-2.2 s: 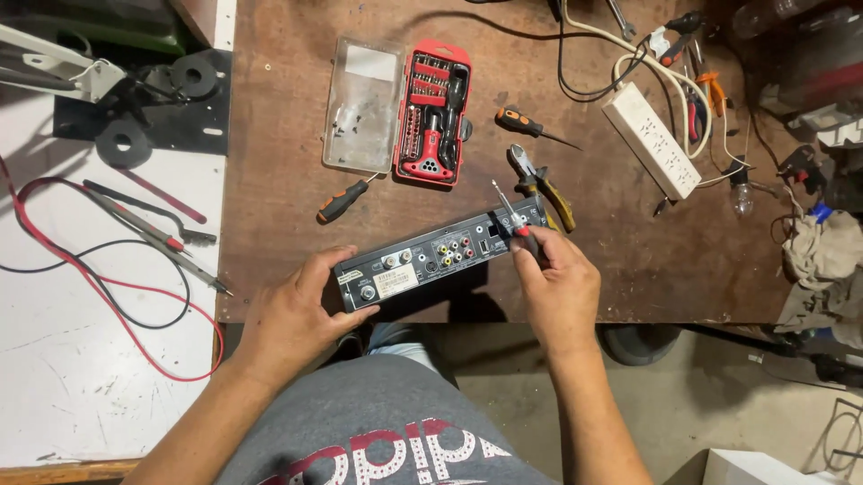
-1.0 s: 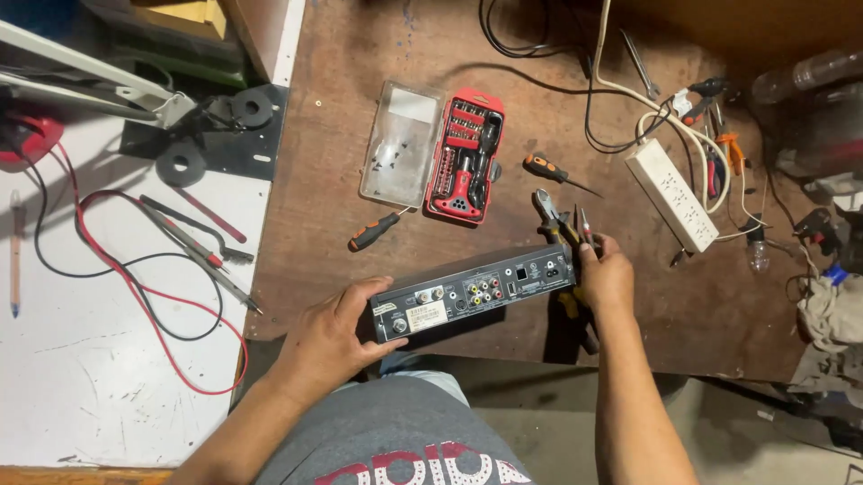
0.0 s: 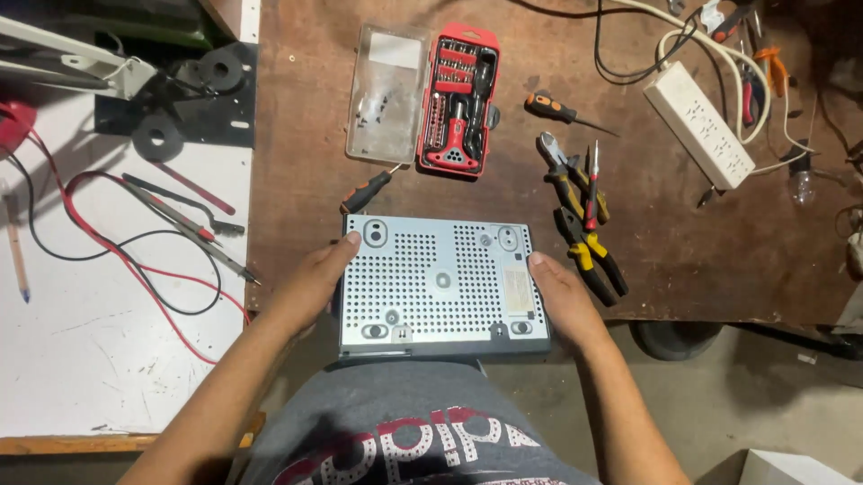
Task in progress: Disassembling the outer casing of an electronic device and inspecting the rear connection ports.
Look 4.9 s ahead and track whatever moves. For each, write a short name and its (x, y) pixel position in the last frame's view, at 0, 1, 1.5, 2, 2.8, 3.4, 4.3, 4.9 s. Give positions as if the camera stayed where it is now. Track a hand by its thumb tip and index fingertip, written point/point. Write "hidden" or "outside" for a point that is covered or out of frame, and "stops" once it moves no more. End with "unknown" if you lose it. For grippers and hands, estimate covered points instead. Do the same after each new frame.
black set-top box with perforated metal base: (442, 286) (444, 270) (443, 271) (444, 269) (448, 246) stops
long black and orange screwdriver: (560, 112) (560, 112) (560, 112) (560, 112) (566, 106) (533, 204) (489, 241) (512, 295)
left hand: (362, 232)/(368, 256) (392, 336)/(400, 297) (390, 330)/(397, 299) (397, 327)/(395, 292) (413, 276)/(363, 246) (415, 273)/(363, 273) (416, 275)/(374, 274) (418, 275)/(374, 272)
right hand: (522, 257)/(513, 257) (461, 345)/(472, 315) (455, 347)/(476, 321) (578, 271)/(600, 258) (562, 129)/(574, 101) (550, 210)/(548, 180) (507, 251)/(488, 237) (523, 291)/(505, 287)

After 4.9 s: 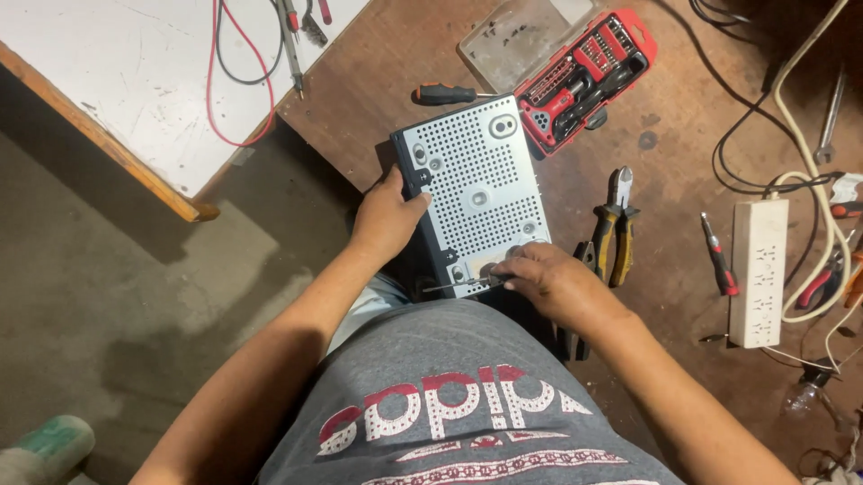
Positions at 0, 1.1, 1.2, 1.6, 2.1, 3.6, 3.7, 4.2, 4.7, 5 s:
black set-top box with perforated metal base: (475, 198) (473, 202) (473, 217) (478, 225) (481, 227) (472, 225) (470, 225) (475, 226) (494, 218) (525, 230)
long black and orange screwdriver: (494, 280) (509, 254) (497, 256) (496, 267) (515, 226) (466, 206) (496, 212) (611, 215) (615, 203) hidden
left hand: (434, 194)/(398, 168) (432, 195)/(400, 166) (431, 197)/(405, 172) (433, 200)/(417, 181) (445, 226)/(416, 201) (427, 231)/(412, 199) (425, 230)/(412, 198) (435, 230)/(417, 198) (446, 229)/(430, 208) (476, 259)/(453, 195)
right hand: (505, 284)/(493, 270) (525, 257)/(517, 240) (509, 256)/(507, 243) (510, 274)/(511, 259) (523, 230)/(528, 216) (499, 211)/(496, 211) (509, 230)/(509, 210) (601, 236)/(606, 227) (535, 217)/(537, 210) (528, 263)/(544, 205)

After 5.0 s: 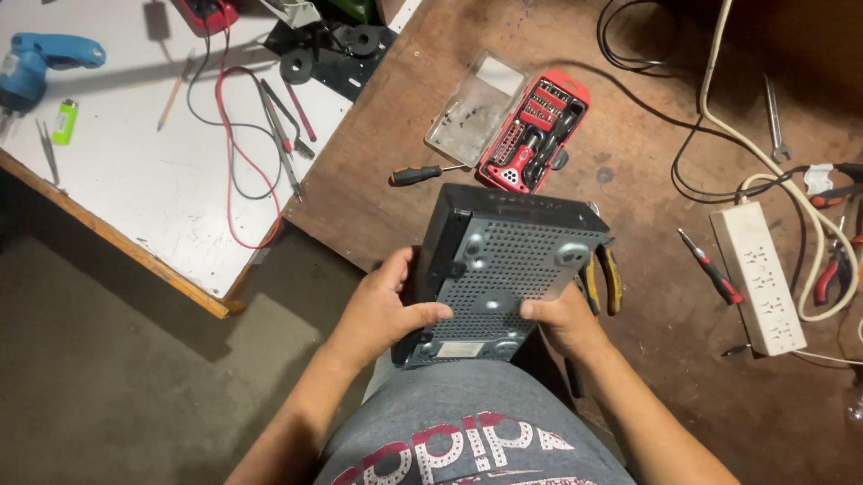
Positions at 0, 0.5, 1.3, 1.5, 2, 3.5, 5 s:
black set-top box with perforated metal base: (496, 276) (504, 288) (431, 282) (448, 304) (455, 275) (490, 271) (453, 277)
left hand: (452, 310)/(427, 257) (442, 327)/(433, 273) (386, 273)/(360, 213) (382, 300)/(378, 222) (375, 279)/(381, 216) (485, 319)/(484, 236) (447, 365)/(459, 298)
right hand: (506, 304)/(514, 250) (504, 327)/(519, 277) (462, 323)/(477, 271) (526, 373)/(551, 285) (529, 330)/(557, 277) (506, 319)/(533, 240) (505, 336)/(517, 285)

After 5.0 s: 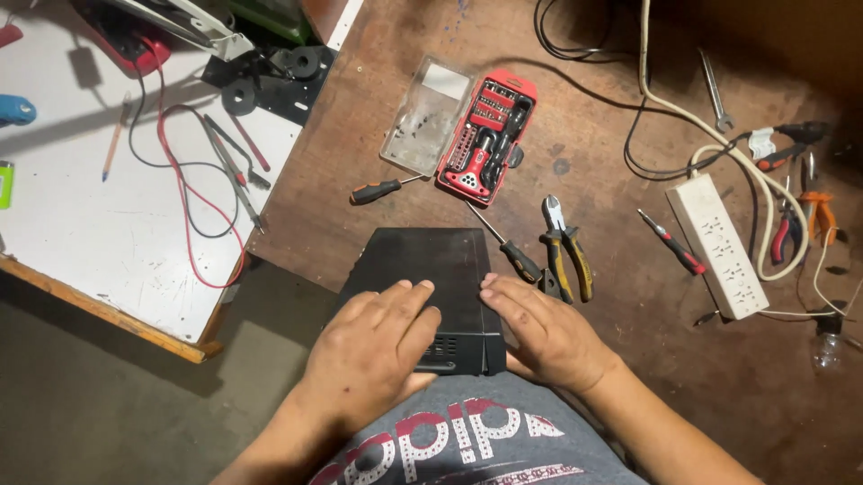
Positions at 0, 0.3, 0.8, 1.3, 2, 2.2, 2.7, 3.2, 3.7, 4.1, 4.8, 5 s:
black set-top box with perforated metal base: (425, 294) (424, 298) (419, 304) (414, 301) (410, 330) (413, 333) (394, 285) (417, 291) (414, 288) (418, 281) (431, 277) (429, 278)
left hand: (432, 380)/(432, 316) (431, 390)/(448, 323) (427, 394)/(441, 330) (425, 334)/(401, 266) (432, 362)/(405, 293) (426, 359)/(408, 294) (378, 257)/(324, 229) (375, 284)/(357, 248) (332, 287)/(340, 257) (340, 277)/(340, 244) (355, 279)/(342, 245) (353, 277)/(347, 246)
right hand: (484, 344)/(487, 294) (495, 352)/(492, 306) (486, 363)/(487, 316) (467, 334)/(446, 245) (432, 369)/(418, 285) (434, 369)/(423, 285) (459, 270)/(467, 217) (485, 252)/(478, 262) (491, 255)/(492, 276) (493, 256)/(490, 273) (513, 267)/(510, 277) (510, 269)/(509, 280)

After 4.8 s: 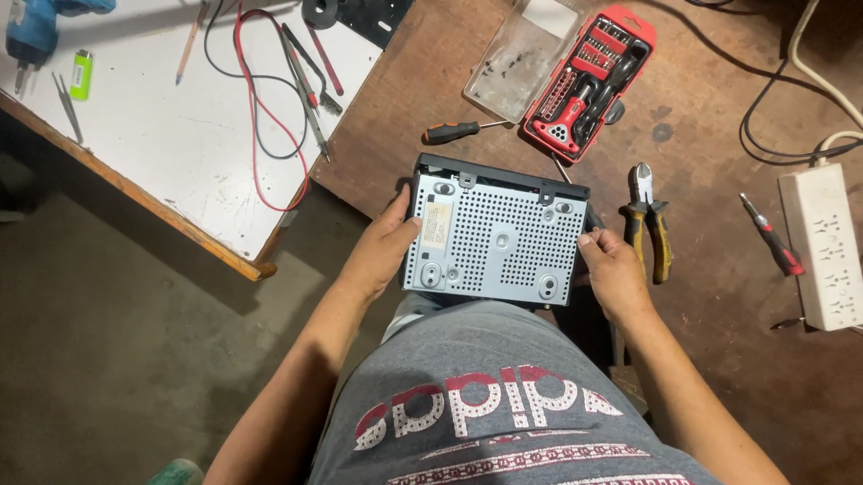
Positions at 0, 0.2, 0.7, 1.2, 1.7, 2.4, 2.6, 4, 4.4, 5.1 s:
black set-top box with perforated metal base: (496, 233) (491, 234) (492, 235) (494, 230) (483, 226) (475, 226) (490, 221) (495, 207) (495, 201) (498, 187)
left hand: (422, 222)/(411, 185) (418, 220)/(413, 187) (407, 220)/(406, 196) (410, 231)/(404, 255) (408, 243)/(416, 256) (392, 224)/(414, 259) (392, 205)/(410, 238) (401, 229)/(393, 173) (402, 221)/(391, 163) (406, 208)/(395, 147)
right hand: (582, 236)/(576, 246) (578, 238)/(573, 249) (561, 237)/(579, 208) (449, 188)/(471, 162) (458, 182)/(475, 158) (549, 282)/(578, 234) (571, 258)/(605, 215) (571, 240)/(613, 182) (566, 238)/(611, 181) (572, 223)/(614, 170)

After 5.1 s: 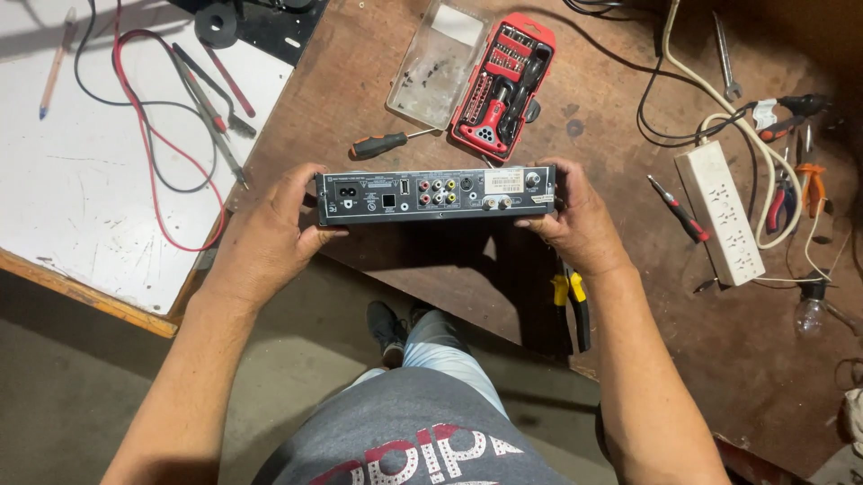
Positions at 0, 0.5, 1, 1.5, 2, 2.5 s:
black set-top box with perforated metal base: (437, 194) (436, 196) (433, 216) (421, 251) stops
left hand: (343, 228)/(321, 164) (340, 232)/(320, 170) (342, 256)/(324, 191) (339, 252)/(347, 262) (323, 242)/(331, 270) (324, 248)/(325, 279)
right hand: (513, 222)/(543, 165) (506, 226)/(532, 168) (513, 243)/(514, 176) (494, 249)/(493, 244) (502, 245)/(499, 252) (499, 231)/(509, 200)

